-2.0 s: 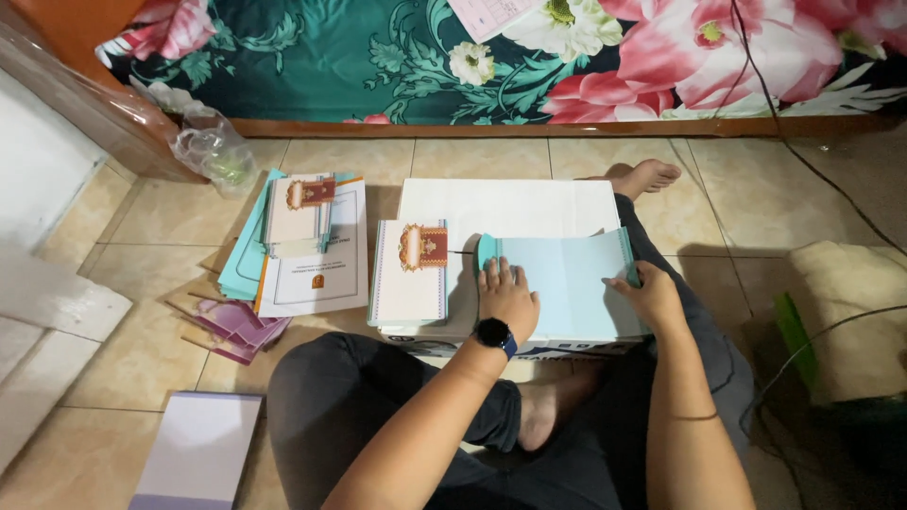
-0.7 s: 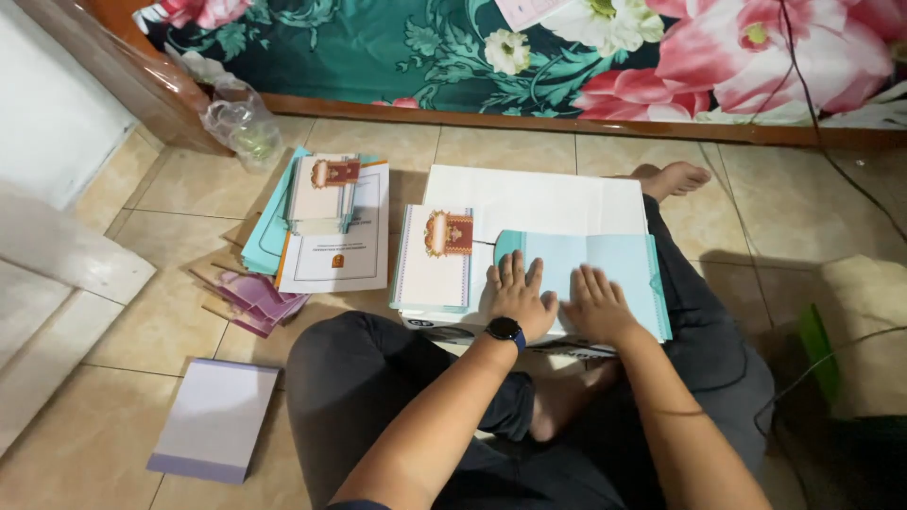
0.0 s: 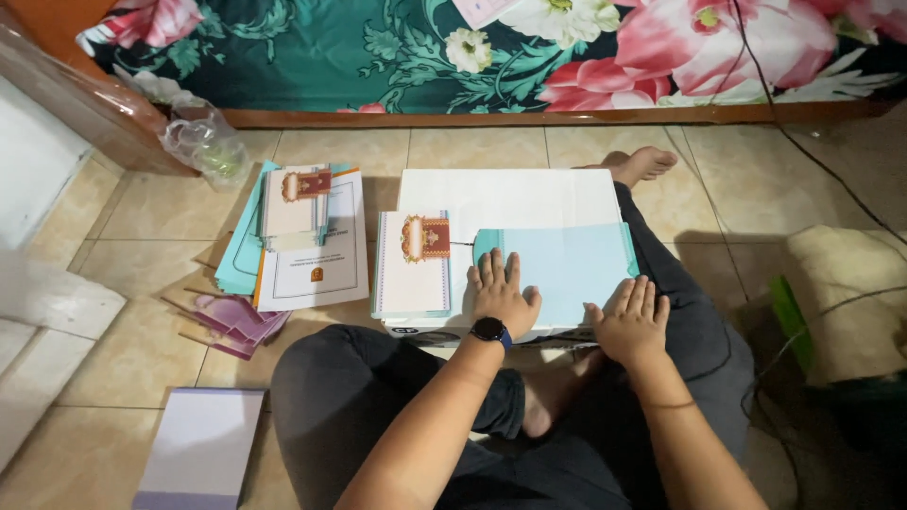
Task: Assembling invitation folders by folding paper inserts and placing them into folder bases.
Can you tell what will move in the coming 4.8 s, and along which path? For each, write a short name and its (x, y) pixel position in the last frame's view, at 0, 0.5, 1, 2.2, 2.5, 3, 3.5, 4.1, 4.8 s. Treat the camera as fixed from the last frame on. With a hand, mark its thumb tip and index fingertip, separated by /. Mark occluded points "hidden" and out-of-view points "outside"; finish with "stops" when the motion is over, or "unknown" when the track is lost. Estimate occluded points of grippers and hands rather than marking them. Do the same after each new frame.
teal folding invitation card: (415, 262) (415, 262) (411, 252) (562, 257) (568, 263) (575, 262) (569, 272) (569, 270) (562, 277)
left hand: (533, 286)/(512, 256) (468, 293)/(463, 266) (412, 285)/(371, 269) (537, 267)/(537, 260) (519, 248)/(505, 232) (503, 252)/(484, 232) (501, 274)/(489, 265) (521, 274)/(493, 259) (528, 282)/(516, 258)
right hand: (589, 300)/(630, 279) (507, 286)/(521, 261) (430, 310)/(449, 269) (583, 261)/(564, 269) (573, 290)/(577, 289) (637, 278)/(640, 281) (627, 284)/(638, 273) (634, 281)/(644, 271) (545, 262)/(560, 236)

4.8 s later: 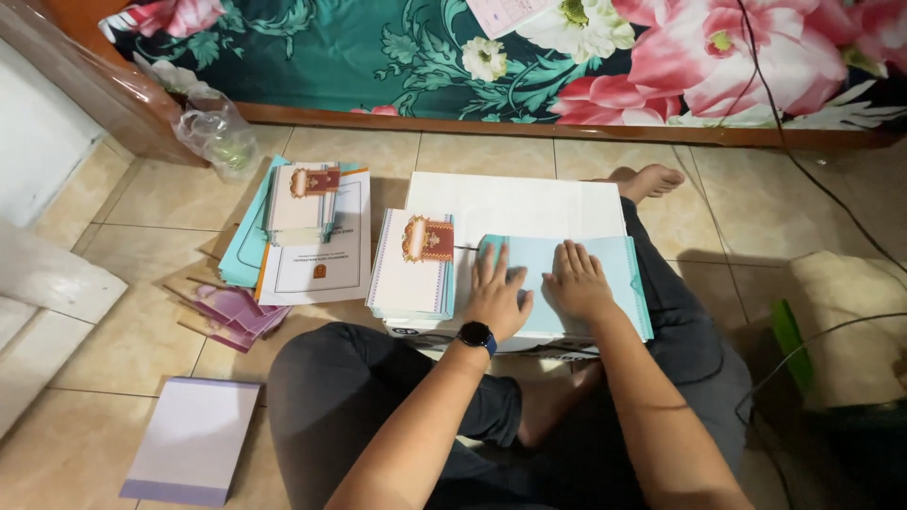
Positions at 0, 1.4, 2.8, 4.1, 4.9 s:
teal folding invitation card: (414, 264) (414, 264) (481, 240) (556, 266) (565, 285)
left hand: (528, 293)/(518, 269) (530, 295)/(509, 263) (508, 303)/(505, 292) (518, 261)/(516, 271) (511, 288)/(488, 275)
right hand: (547, 274)/(563, 249) (553, 286)/(563, 258) (527, 258)/(508, 265) (584, 298)/(600, 283) (625, 302)/(648, 286)

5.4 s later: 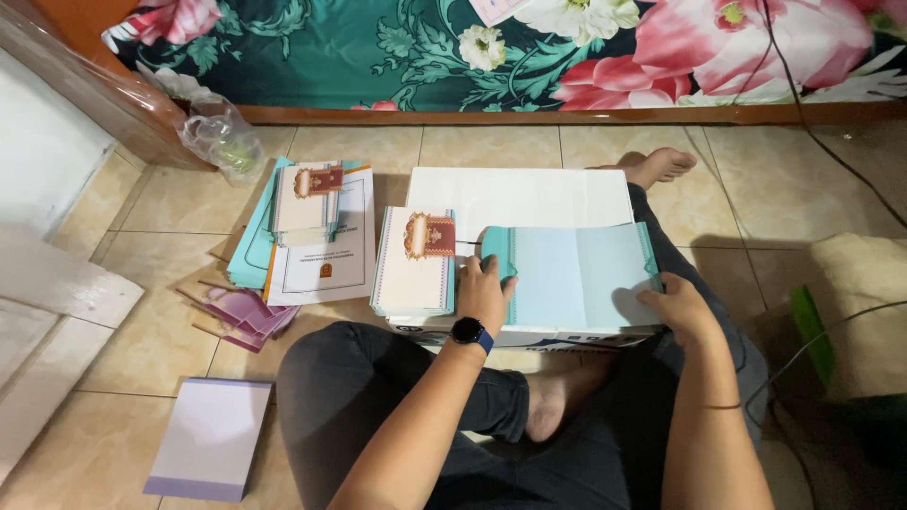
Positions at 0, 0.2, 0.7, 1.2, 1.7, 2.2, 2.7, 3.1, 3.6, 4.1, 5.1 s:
teal folding invitation card: (417, 259) (417, 259) (417, 259) (417, 259) (417, 259) (417, 259) (417, 259) (417, 259) (420, 254) (545, 244) (587, 252)
left hand: (515, 277)/(490, 259) (513, 277)/(491, 259) (515, 278)/(492, 261) (524, 286)/(501, 263) (534, 289)/(517, 260) (533, 287)/(513, 256) (530, 289)/(509, 259) (517, 304)/(521, 283) (410, 288)/(372, 268) (531, 291)/(530, 271) (511, 263)/(500, 258)
right hand: (635, 289)/(663, 275) (633, 291)/(659, 277) (634, 296)/(658, 281) (612, 313)/(614, 280) (549, 258)/(564, 235) (571, 273)/(593, 242) (591, 283)/(628, 260) (566, 274)/(585, 247) (428, 305)/(438, 276) (580, 273)/(567, 256) (645, 284)/(655, 274)

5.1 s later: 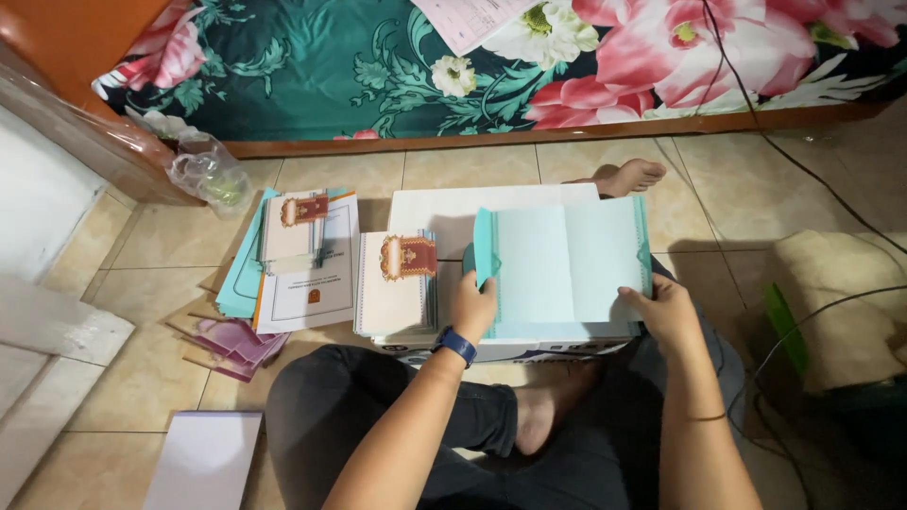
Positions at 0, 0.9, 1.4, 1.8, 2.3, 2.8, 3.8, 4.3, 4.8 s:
teal folding invitation card: (563, 262) (545, 285) (540, 289) stops
teal folding invitation card: (395, 282) (395, 282) (395, 282) (395, 282) (395, 282) (395, 282) (398, 286) (398, 281) (466, 270)
left hand: (490, 277)/(480, 273) (476, 295)/(461, 273) (482, 300)/(487, 289) (506, 298)/(494, 275) (503, 300)/(491, 274) (502, 297)/(482, 269) (390, 305)/(363, 307) (386, 299)/(367, 300) (456, 292)/(462, 283)
right hand: (620, 290)/(630, 279) (623, 295)/(631, 295) (615, 303)/(629, 299) (561, 316)/(556, 279) (565, 264)/(590, 239) (603, 289)/(629, 263) (419, 350)/(412, 313) (414, 347)/(411, 321) (481, 269)/(467, 276)

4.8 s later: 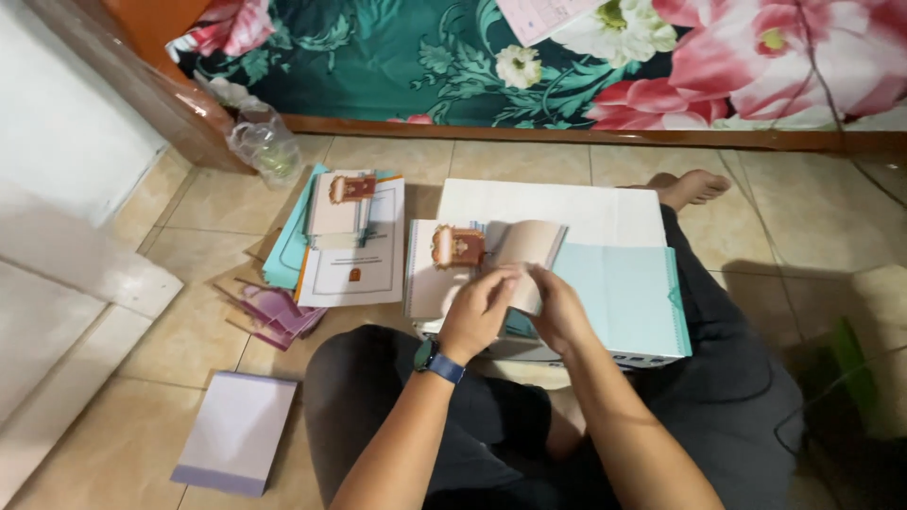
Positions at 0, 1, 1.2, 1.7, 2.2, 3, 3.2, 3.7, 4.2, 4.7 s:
teal folding invitation card: (522, 262) (627, 265) (614, 278) (599, 290) (599, 290) (591, 295) stops
left hand: (512, 283)/(517, 274) (550, 258)/(540, 261) (541, 273)/(519, 249) (527, 290)/(520, 270) (533, 281)/(524, 273) (561, 303)/(550, 274) (560, 302)/(546, 269) stops
right hand: (536, 263)/(520, 269) (670, 302)/(675, 297) (676, 300)/(681, 298) (659, 303)/(673, 304) (661, 306)/(679, 305) (567, 280)/(589, 255) (569, 305)/(591, 280) (589, 274)/(607, 245) (614, 309)/(652, 282) (565, 301)/(585, 273)

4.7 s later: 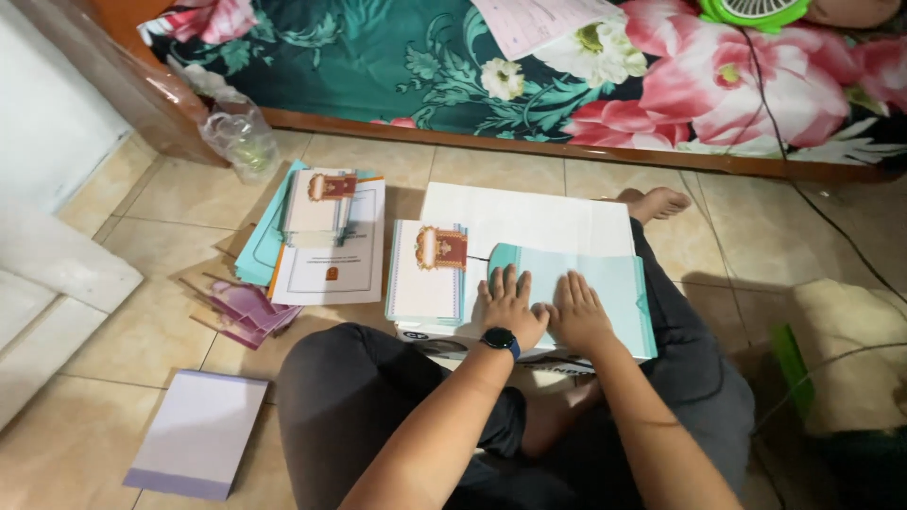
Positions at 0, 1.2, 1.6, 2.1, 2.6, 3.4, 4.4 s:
teal folding invitation card: (429, 271) (432, 266) (430, 265) (446, 249) (562, 282) (602, 271) (569, 294)
left hand: (540, 304)/(525, 274) (413, 286)/(396, 286) (409, 283)/(392, 279) (450, 277)/(444, 275) (529, 286)/(526, 279) (543, 259)/(529, 261) (505, 286)/(498, 269)
right hand: (547, 305)/(565, 279) (444, 326)/(439, 304) (442, 332)/(433, 305) (464, 290)/(452, 284) (591, 302)/(589, 292) (653, 298)/(659, 294) (637, 309)/(651, 305)

